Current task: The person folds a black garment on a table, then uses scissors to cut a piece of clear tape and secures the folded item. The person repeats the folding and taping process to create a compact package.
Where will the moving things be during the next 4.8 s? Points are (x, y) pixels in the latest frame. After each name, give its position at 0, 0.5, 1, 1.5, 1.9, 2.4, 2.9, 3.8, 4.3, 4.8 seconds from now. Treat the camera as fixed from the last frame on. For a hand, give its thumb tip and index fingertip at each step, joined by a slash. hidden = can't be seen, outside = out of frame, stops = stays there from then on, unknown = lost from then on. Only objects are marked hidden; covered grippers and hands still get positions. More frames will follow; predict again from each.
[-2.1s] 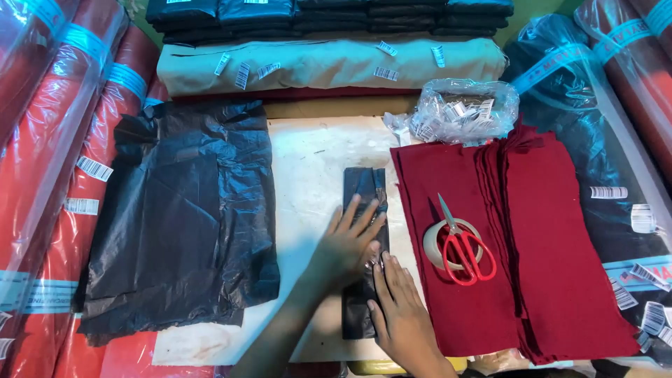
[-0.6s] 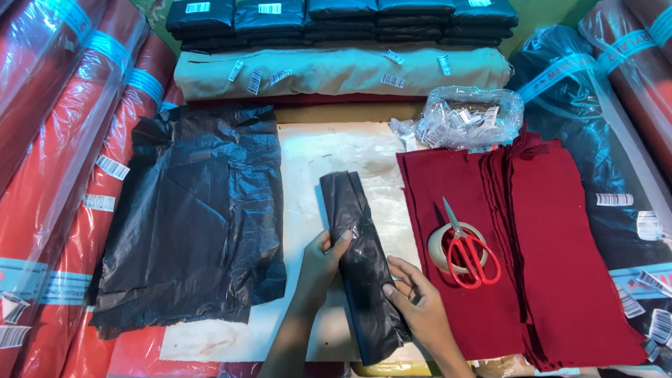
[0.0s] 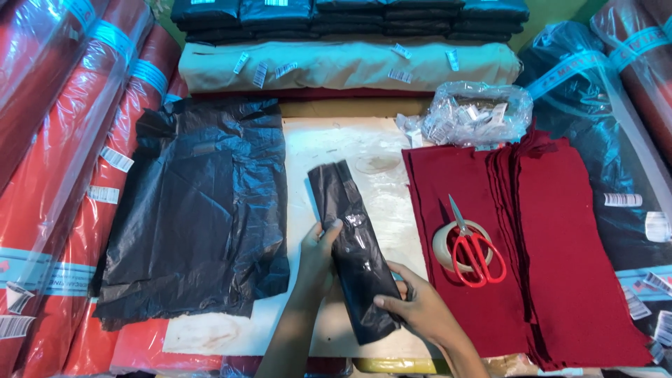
black plastic-wrapped package: (356, 252) (356, 249) (359, 247) (356, 248) (358, 247) (360, 249) (358, 246) (347, 231) stops
left hand: (340, 220)/(344, 213) (343, 218)/(345, 212) (347, 221)/(348, 215) (344, 218)/(346, 215) (344, 218)/(346, 213) (345, 219)/(348, 213) (342, 218)/(346, 211) (314, 212)/(318, 211) stops
right hand: (375, 298)/(374, 263) (372, 301)/(374, 258) (374, 290)/(376, 259) (378, 300)/(376, 260) (388, 294)/(382, 273) (385, 296)/(382, 299) (387, 298)/(384, 308) (407, 285)/(405, 279) (410, 286)/(403, 275) (421, 283)/(413, 266)

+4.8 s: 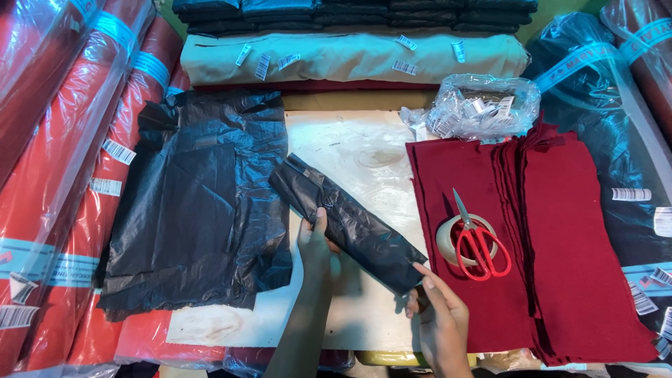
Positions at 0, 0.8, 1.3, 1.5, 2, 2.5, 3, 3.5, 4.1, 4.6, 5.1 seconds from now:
black plastic-wrapped package: (350, 225) (357, 228) (356, 228) (356, 228) (359, 238) (367, 244) (366, 246) (370, 245) (366, 240) stops
roll of clear tape: (466, 239) (466, 239) (466, 239) (466, 239) (466, 239) (466, 239) (466, 239) (466, 239) (468, 237) (418, 246) (400, 266)
red-handled scissors: (474, 236) (474, 236) (474, 236) (474, 236) (474, 236) (474, 236) (474, 236) (474, 236) (482, 238) (468, 253) (464, 255)
left hand: (319, 210)/(321, 205) (329, 211)/(330, 204) (331, 210)/(330, 204) (332, 210)/(332, 204) (340, 208)/(342, 200) (355, 213)/(358, 206) (388, 277)/(396, 252) (393, 287)/(404, 259) (455, 281)/(465, 261) (417, 275)/(409, 277) (407, 293)/(396, 299)
right hand: (424, 279)/(416, 262) (406, 273)/(405, 291) (399, 275)/(403, 308) (401, 273)/(400, 301) (400, 278)/(416, 254) (386, 281)/(391, 260) (406, 280)/(401, 263) (416, 314)/(420, 279) (481, 273)/(492, 248) (455, 295)/(468, 268) (417, 297)/(403, 289)

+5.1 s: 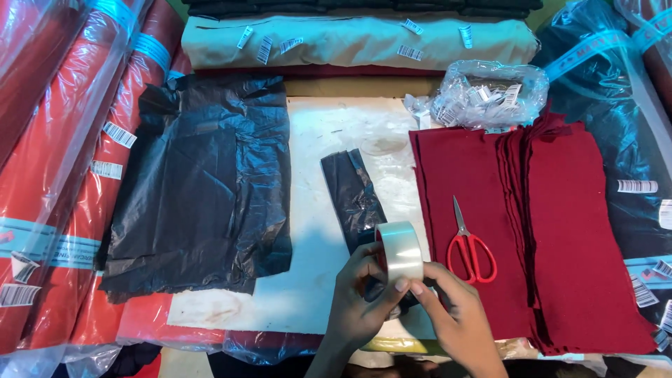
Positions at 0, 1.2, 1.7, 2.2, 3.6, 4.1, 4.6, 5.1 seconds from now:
roll of clear tape: (398, 253) (396, 273) (387, 282) (397, 269) (381, 252) (382, 252) (377, 252) (377, 252)
left hand: (405, 279)/(393, 286) (396, 279)/(384, 293) (382, 289)/(389, 255) (398, 285)/(394, 279) (397, 282)/(383, 270) (400, 282)/(386, 270) (395, 283)/(380, 270) (394, 284)/(380, 268)
right hand: (414, 285)/(401, 276) (414, 277)/(399, 267) (404, 287)/(387, 277) (409, 274)/(408, 249) (412, 276)/(413, 269) (414, 278)/(417, 261) (407, 275)/(415, 257) (410, 273)/(416, 251)

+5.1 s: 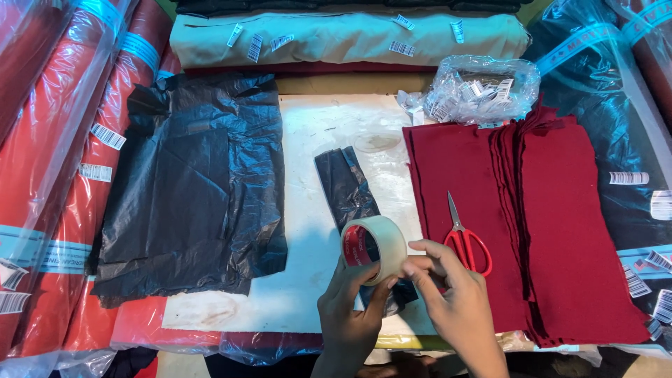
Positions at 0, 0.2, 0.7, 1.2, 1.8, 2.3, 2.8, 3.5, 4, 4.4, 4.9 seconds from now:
roll of clear tape: (374, 249) (372, 248) (363, 245) (347, 241) (362, 245) (392, 253) (382, 243) (379, 237) (375, 231) stops
left hand: (391, 281)/(377, 265) (392, 278)/(381, 265) (371, 271)/(362, 253) (362, 269)/(353, 256) (370, 273)/(361, 251) (394, 272)/(385, 246) (390, 257)/(378, 217) (385, 233)/(368, 209) (381, 225)/(370, 217) (386, 224)/(377, 194) (381, 221)/(379, 200)
right hand: (407, 270)/(413, 247) (409, 267)/(408, 253) (399, 280)/(404, 273) (382, 257)/(380, 242) (393, 273)/(393, 270) (427, 277)/(427, 279) (408, 243)/(404, 241) (393, 217)/(393, 216) (386, 201)/(385, 186) (399, 191)/(397, 175) (460, 261)/(478, 228)

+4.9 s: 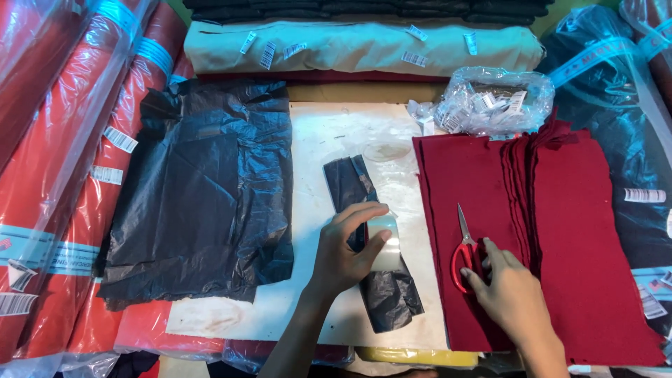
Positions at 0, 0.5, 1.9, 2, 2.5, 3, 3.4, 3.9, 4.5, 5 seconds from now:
roll of clear tape: (382, 242) (383, 242) (379, 246) (379, 246) (387, 250) (391, 251) (393, 253) (428, 231) (475, 214) (475, 214)
red-handled scissors: (468, 251) (459, 251) (436, 233) (436, 233) (449, 238) (483, 243) (475, 247) (478, 255) stops
left hand: (389, 231)/(387, 210) (390, 232)/(389, 212) (388, 235)/(390, 212) (388, 234)/(390, 211) (399, 240)/(405, 209) (400, 239)/(401, 206) (396, 228)/(397, 205) (370, 230)/(365, 205) (368, 270)/(373, 254) (378, 287)/(382, 266)
right hand: (467, 273)/(486, 240) (453, 280)/(455, 237) (439, 259)/(432, 227) (438, 260)/(433, 227) (441, 264)/(441, 228) (472, 252)/(495, 231) (466, 260)/(479, 239) (432, 250)/(428, 240) (428, 265)/(428, 255) (395, 288)/(414, 263)

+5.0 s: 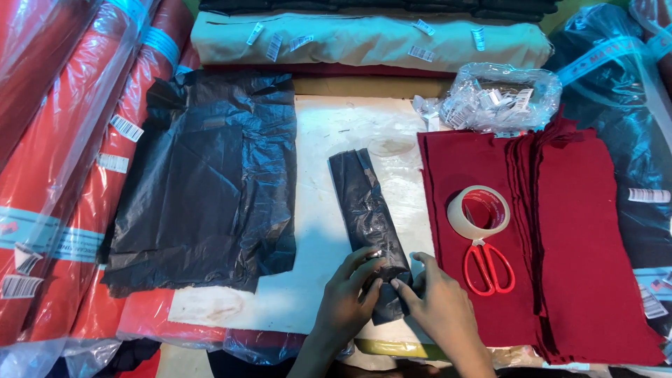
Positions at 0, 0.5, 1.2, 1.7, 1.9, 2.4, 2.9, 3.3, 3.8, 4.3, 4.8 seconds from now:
black plastic-wrapped package: (373, 234) (369, 235) (370, 235) (371, 236) (374, 236) (382, 239) (393, 241) (390, 256) (381, 249) stops
left hand: (378, 281)/(383, 260) (378, 284)/(381, 263) (379, 276)/(382, 258) (380, 266)/(384, 249) (384, 244)/(403, 228) (395, 235)/(403, 212) (392, 231)/(401, 199) (391, 243)/(359, 196) (370, 191)/(339, 155) (366, 182)/(340, 156) (369, 175)/(347, 152)
right hand: (395, 283)/(415, 258) (395, 281)/(410, 274) (404, 276)/(411, 294) (406, 281)/(406, 282) (403, 283)/(410, 273) (437, 255)/(438, 246) (500, 242)/(493, 231) (413, 215)/(404, 213) (383, 201)/(383, 195) (388, 200)/(392, 193) (386, 200)/(392, 193)

